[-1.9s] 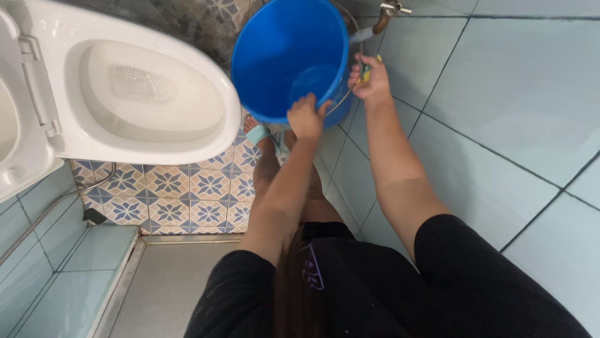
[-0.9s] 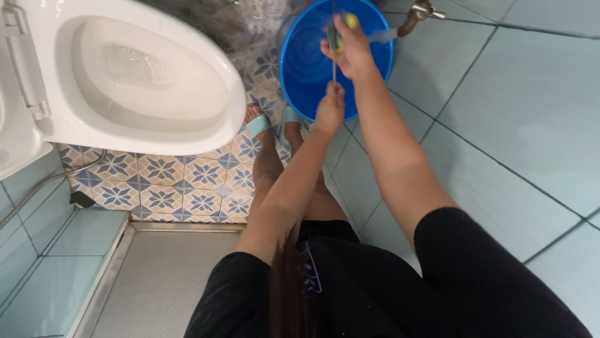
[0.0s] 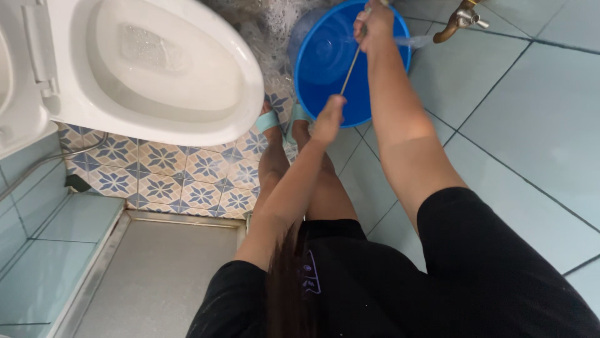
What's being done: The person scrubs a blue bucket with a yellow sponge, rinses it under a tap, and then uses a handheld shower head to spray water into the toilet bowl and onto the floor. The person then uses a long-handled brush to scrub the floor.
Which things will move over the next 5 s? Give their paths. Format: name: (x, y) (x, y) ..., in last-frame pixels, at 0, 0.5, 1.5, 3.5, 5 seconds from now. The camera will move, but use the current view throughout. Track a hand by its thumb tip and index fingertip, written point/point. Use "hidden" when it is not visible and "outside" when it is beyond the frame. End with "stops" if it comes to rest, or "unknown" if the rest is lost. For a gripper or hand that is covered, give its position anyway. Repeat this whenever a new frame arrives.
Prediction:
blue plastic bucket: (349, 62) (343, 81) (336, 84) (321, 60) (324, 73)
yellow sponge with green scouring side: (340, 51) (317, 83) hidden hidden (343, 91)
left hand: (338, 97)/(342, 95) (315, 47)/(319, 57) (293, 86)/(296, 92) (356, 100)/(351, 94) (334, 57)/(327, 65)
right hand: outside/(369, 5) (312, 88)/(319, 76) unknown

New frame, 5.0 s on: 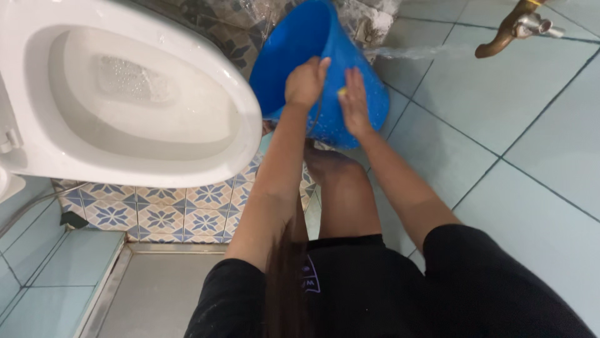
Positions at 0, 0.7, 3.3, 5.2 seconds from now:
blue plastic bucket: (319, 77) (323, 78) (346, 66) (343, 69)
yellow sponge with green scouring side: (342, 94) (323, 20) (289, 35) (312, 42)
left hand: (329, 59)/(321, 67) (304, 54)/(299, 65) (277, 78)/(271, 73) (288, 69)/(282, 61)
right hand: (345, 85)/(356, 63) (323, 24)/(326, 12) (296, 69)/(293, 48) (313, 61)/(313, 51)

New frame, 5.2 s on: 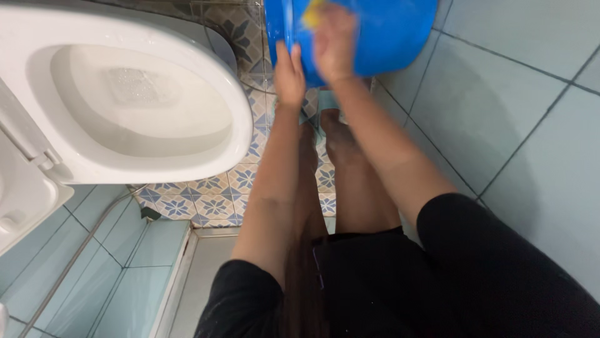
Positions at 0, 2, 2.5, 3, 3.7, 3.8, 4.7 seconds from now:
blue plastic bucket: (354, 33) (356, 30) (346, 29) (339, 34) (350, 35) (350, 38) (336, 31)
yellow sponge with green scouring side: (314, 14) (289, 19) (276, 29) (289, 45) (307, 66) (313, 53) outside
left hand: (295, 51)/(288, 44) (285, 46)/(285, 41) (277, 44)/(278, 32) (276, 37)/(278, 24) (281, 31)/(283, 26) (281, 30)/(286, 24) (320, 50)/(315, 36)
right hand: (320, 35)/(317, 23) (297, 22)/(296, 15) (281, 40)/(275, 26) outside (311, 71)/(305, 67) (312, 59)/(305, 53) outside

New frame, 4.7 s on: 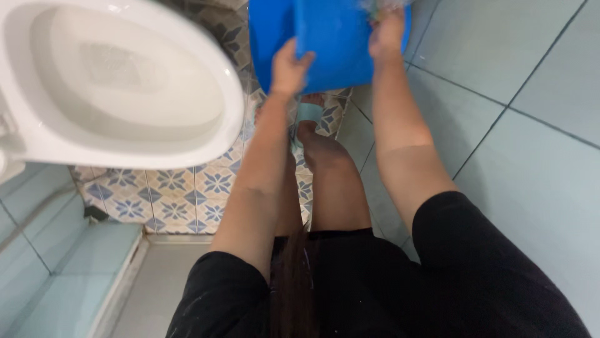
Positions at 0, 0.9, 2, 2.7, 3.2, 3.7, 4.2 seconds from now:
blue plastic bucket: (328, 43) (304, 40) stops
yellow sponge with green scouring side: (377, 13) (389, 15) hidden hidden (123, 252) outside outside
left hand: (314, 54)/(310, 41) (365, 14)/outside (342, 108)/(337, 103) (244, 201)/(243, 195) (119, 266)/(108, 256) outside (0, 300)/outside
right hand: (390, 6)/outside outside outside (240, 160)/(256, 174) (117, 266)/(113, 262) outside outside

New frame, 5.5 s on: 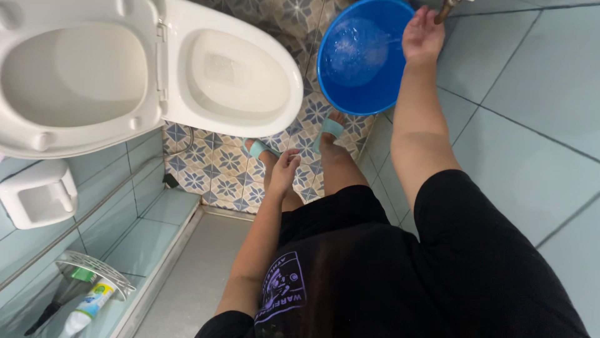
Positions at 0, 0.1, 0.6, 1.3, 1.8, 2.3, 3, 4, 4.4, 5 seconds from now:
blue plastic bucket: (367, 56) (367, 56) (367, 56) (375, 55) (364, 97) (347, 144) (330, 223) (342, 152) (369, 92) (378, 70)
left hand: (298, 160)/(298, 153) (300, 158)/(300, 151) (299, 163)/(298, 157) (307, 165)/(305, 159) (291, 153)/(288, 145) (297, 105)/(289, 92) (337, 133)/(335, 128) (293, 131)/(294, 126) (290, 158)/(290, 153) (306, 160)/(306, 154)
right hand: (440, 7)/(431, 5) (439, 0)/(430, 4) (363, 107)/(363, 91) (371, 111)/(368, 108) (384, 115)/(381, 111) (388, 173)/(377, 172) (363, 200)/(352, 198) (373, 178)/(358, 175) (395, 135)/(386, 129) (362, 111)/(360, 106)

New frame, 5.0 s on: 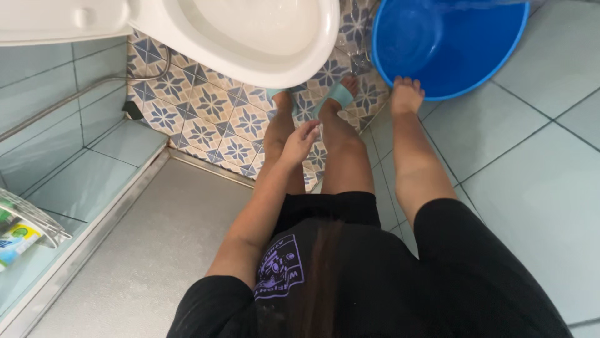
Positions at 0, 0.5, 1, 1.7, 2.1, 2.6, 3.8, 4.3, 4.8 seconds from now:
blue plastic bucket: (444, 42) (436, 59) (436, 59) (442, 58) (436, 54) (425, 73) (336, 30) outside (396, 86)
left hand: (317, 134)/(318, 126) (324, 133)/(325, 125) (333, 133)/(334, 125) (341, 125)/(342, 117) (387, 86)/(397, 57) (340, 54)/(340, 45) (199, 68)/(170, 49) (163, 46)/(130, 29) (222, 110)/(197, 94)

